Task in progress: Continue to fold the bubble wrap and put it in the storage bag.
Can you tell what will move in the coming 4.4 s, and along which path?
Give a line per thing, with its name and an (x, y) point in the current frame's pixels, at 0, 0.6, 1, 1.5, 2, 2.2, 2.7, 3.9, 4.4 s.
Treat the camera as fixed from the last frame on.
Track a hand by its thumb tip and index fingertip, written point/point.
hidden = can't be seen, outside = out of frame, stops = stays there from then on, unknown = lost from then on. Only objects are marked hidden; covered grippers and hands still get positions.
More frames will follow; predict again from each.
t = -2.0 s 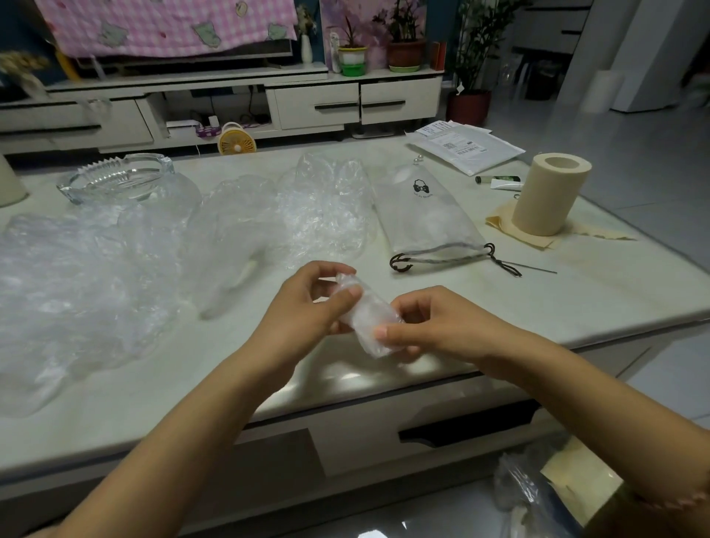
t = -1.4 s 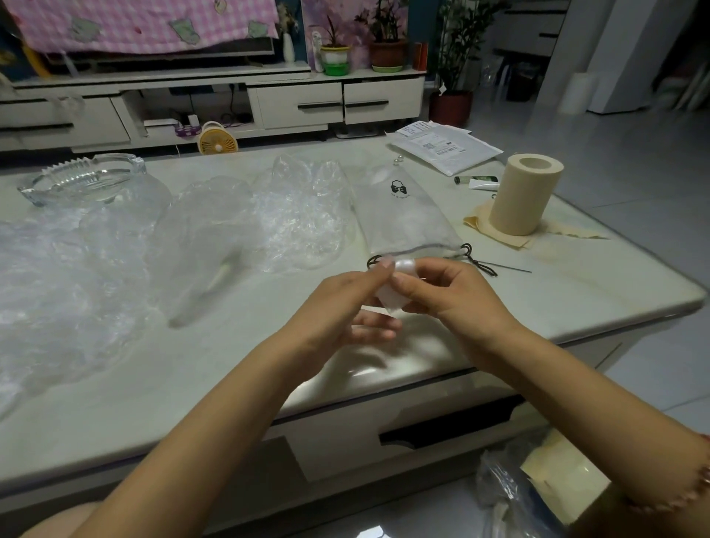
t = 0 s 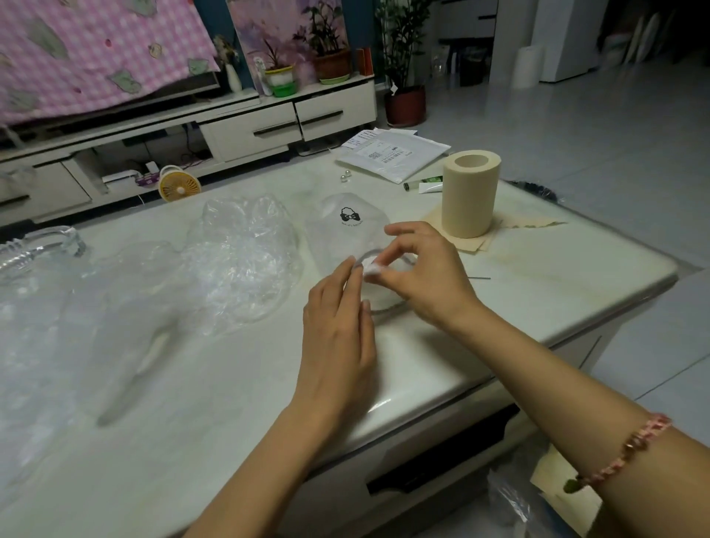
clear plastic wrap piece: (131, 283) (131, 283) (131, 283) (120, 290) (164, 320) (215, 344) (281, 330) (279, 411) (274, 400)
left hand: (362, 299)/(357, 262) (303, 330)/(308, 307) (119, 321)/(114, 302) (97, 309)/(112, 309) (82, 307)/(60, 274) (137, 350)/(140, 312) (194, 393)/(212, 341) (294, 484)/(278, 448) (263, 470)/(258, 406)
right hand: (360, 267)/(369, 262) (361, 270)/(354, 255) (284, 296)/(269, 271) (263, 340)/(252, 331) (183, 400)/(227, 245) (217, 329)/(222, 312) (333, 325)/(318, 331) (284, 406)/(281, 375) (299, 389)/(302, 402)

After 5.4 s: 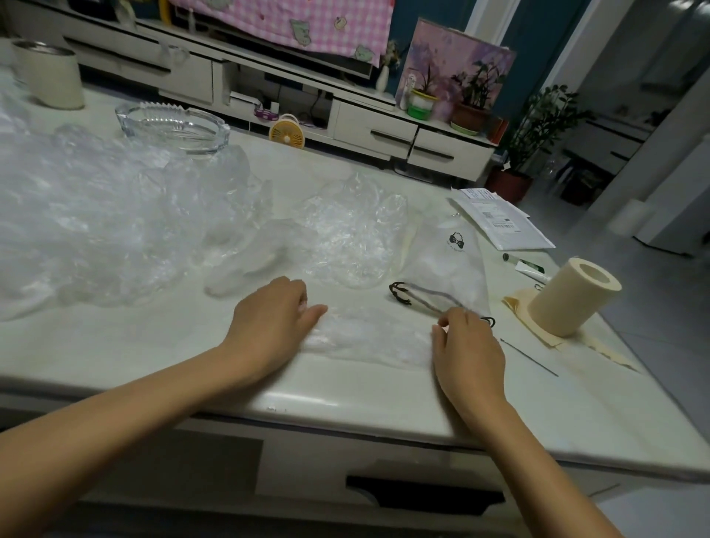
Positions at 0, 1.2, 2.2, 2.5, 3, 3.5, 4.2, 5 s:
clear plastic wrap piece: (372, 338) (371, 399) (374, 392) (354, 376) (346, 342) (342, 345) (360, 333) (376, 359)
left hand: (323, 296)/(297, 310) (350, 309)/(348, 283) (361, 299)/(372, 333) (358, 332)/(360, 336) (333, 313)/(343, 317) (341, 315)/(353, 327) (373, 335)/(364, 324) (328, 354)/(356, 354)
right hand: (440, 321)/(445, 320) (338, 329)/(334, 278) (385, 336)/(364, 334) (400, 327)/(381, 282) (369, 367)/(345, 341) (357, 359)/(346, 340) (361, 336)/(374, 357) (373, 347)/(368, 338)

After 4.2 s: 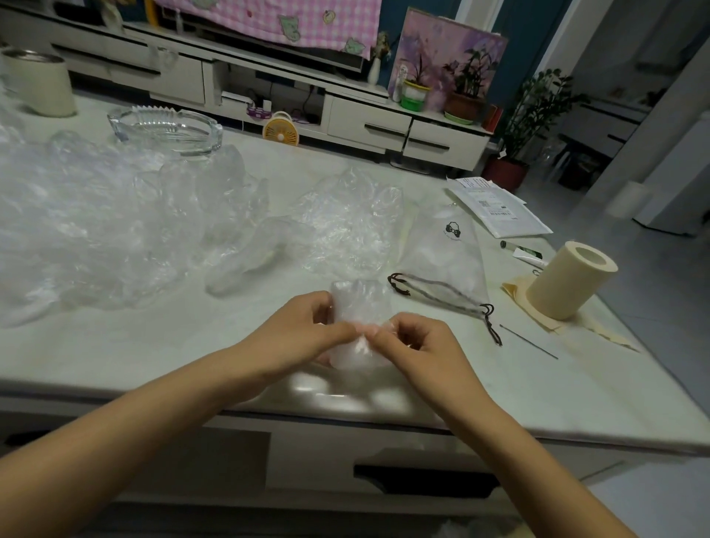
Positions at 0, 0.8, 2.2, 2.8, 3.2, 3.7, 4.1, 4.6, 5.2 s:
clear plastic wrap piece: (359, 325) (376, 349) (405, 314) (432, 316) (458, 320) (466, 287) hidden hidden hidden
clear plastic wrap piece: (255, 257) (255, 257) (255, 257) (255, 257) (255, 257) (255, 257) (255, 257) (287, 224) (371, 340)
left hand: (372, 326)/(364, 316) (329, 346)/(356, 345) (421, 314)/(415, 320) (428, 314)/(432, 316) (419, 318)/(406, 304) (446, 313)/(449, 287) (407, 323)/(416, 305) (273, 227)/(276, 231) (325, 373)/(328, 366)
right hand: (360, 328)/(375, 347) (372, 337)/(367, 329) (402, 310)/(389, 301) (431, 316)/(434, 303) (460, 316)/(465, 310) (458, 285)/(470, 274) (455, 287)/(451, 270) (404, 282)/(406, 262) (403, 323)/(405, 322)

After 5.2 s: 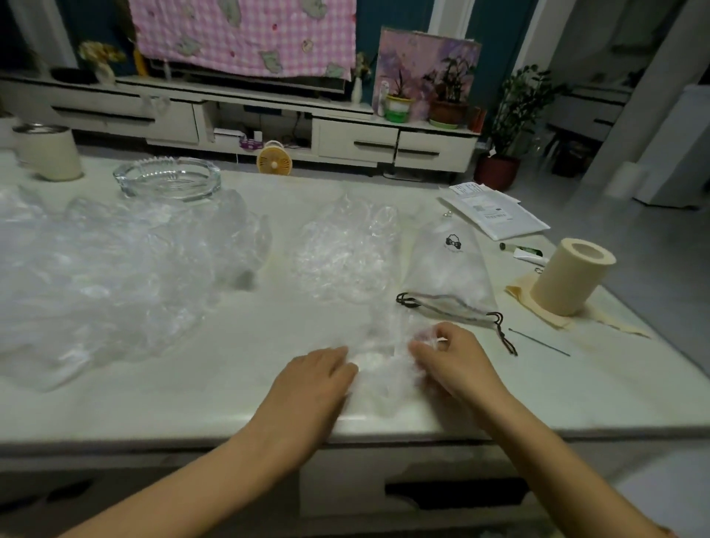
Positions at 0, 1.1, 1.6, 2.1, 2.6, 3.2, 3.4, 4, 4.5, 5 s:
clear plastic wrap piece: (383, 361) (346, 371) (348, 332) (355, 339) (352, 398) (379, 400) (398, 401) (375, 379) (368, 353) (382, 347)
left hand: (341, 398)/(343, 391) (334, 433)/(344, 351) (321, 317)/(297, 350) (317, 312)/(288, 321) (349, 338)/(343, 317) (377, 332)/(380, 337) (374, 344)/(384, 345) (374, 335)/(389, 338) (371, 341)/(370, 341) (382, 350)/(382, 343)
right hand: (411, 341)/(413, 339) (368, 404)/(371, 387) (373, 328)/(395, 349) (413, 314)/(421, 301) (367, 321)/(363, 292) (367, 344)/(369, 339) (382, 348)/(378, 330) (425, 353)/(406, 300) (366, 379)/(365, 386) (381, 354)/(400, 323)

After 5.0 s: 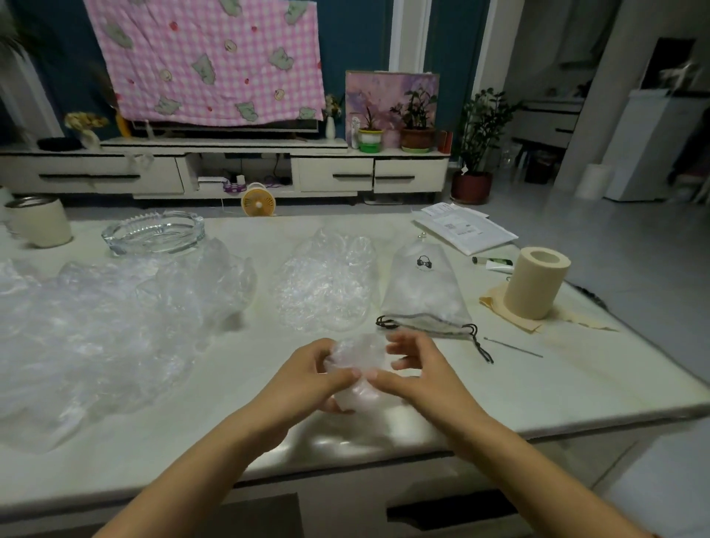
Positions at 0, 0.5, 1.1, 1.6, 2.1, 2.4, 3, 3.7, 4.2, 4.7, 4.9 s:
clear plastic wrap piece: (361, 366) (368, 359) (381, 366) (402, 364) (427, 336) (449, 331) (438, 333) hidden hidden hidden hidden
clear plastic wrap piece: hidden hidden hidden hidden hidden hidden hidden hidden (326, 278) (321, 272) (324, 301)
translucent drawstring storage bag: (425, 288) (425, 288) (425, 288) (425, 288) (425, 288) (425, 288) (421, 276) (419, 284) (418, 276) (411, 269) (411, 269)
left hand: (360, 369)/(361, 362) (356, 363)/(359, 344) (380, 351)/(381, 355) (381, 341)/(399, 337) (417, 342)/(428, 340) (438, 322)/(441, 333) (396, 323)/(394, 314) (424, 343)/(434, 321) (335, 325)/(330, 299) (300, 294)/(315, 284) (294, 345)/(310, 352)
right hand: (360, 372)/(376, 341) (377, 373)/(366, 348) (383, 375)/(386, 352) (403, 368)/(397, 366) (431, 337)/(424, 329) (447, 334)/(454, 323) (439, 322)/(441, 317) (448, 314)/(441, 286) (418, 304)/(424, 293) (415, 291)/(399, 265) (418, 291)/(397, 274)

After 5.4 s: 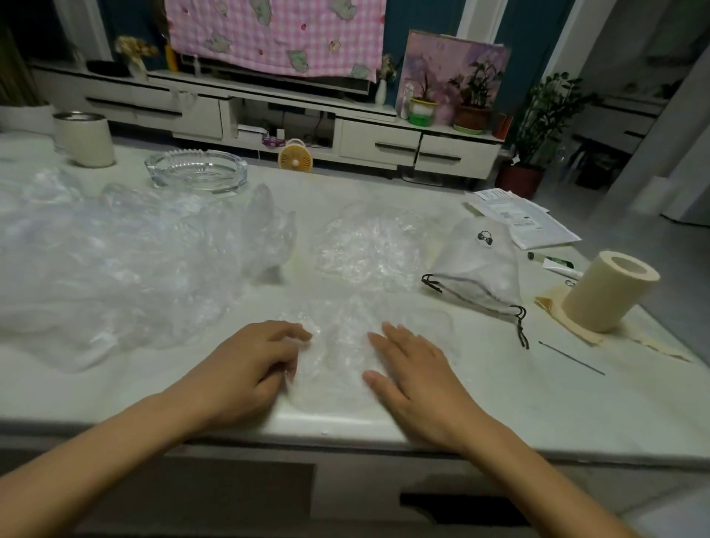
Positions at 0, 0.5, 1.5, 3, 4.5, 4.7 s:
clear plastic wrap piece: (338, 349) (335, 347) (317, 347) (366, 449) (403, 425) (398, 435)
clear plastic wrap piece: (422, 327) (488, 337) stops
left hand: (282, 370)/(294, 376) (268, 312)/(295, 303) (283, 348)/(288, 355) (359, 354)/(334, 345) (375, 333)/(397, 365) (408, 353)/(416, 366)
right hand: (368, 374)/(365, 323) (424, 321)/(414, 303) (329, 374)/(335, 353) (326, 377)/(315, 365) (422, 349)/(410, 352) (419, 350)/(401, 346)

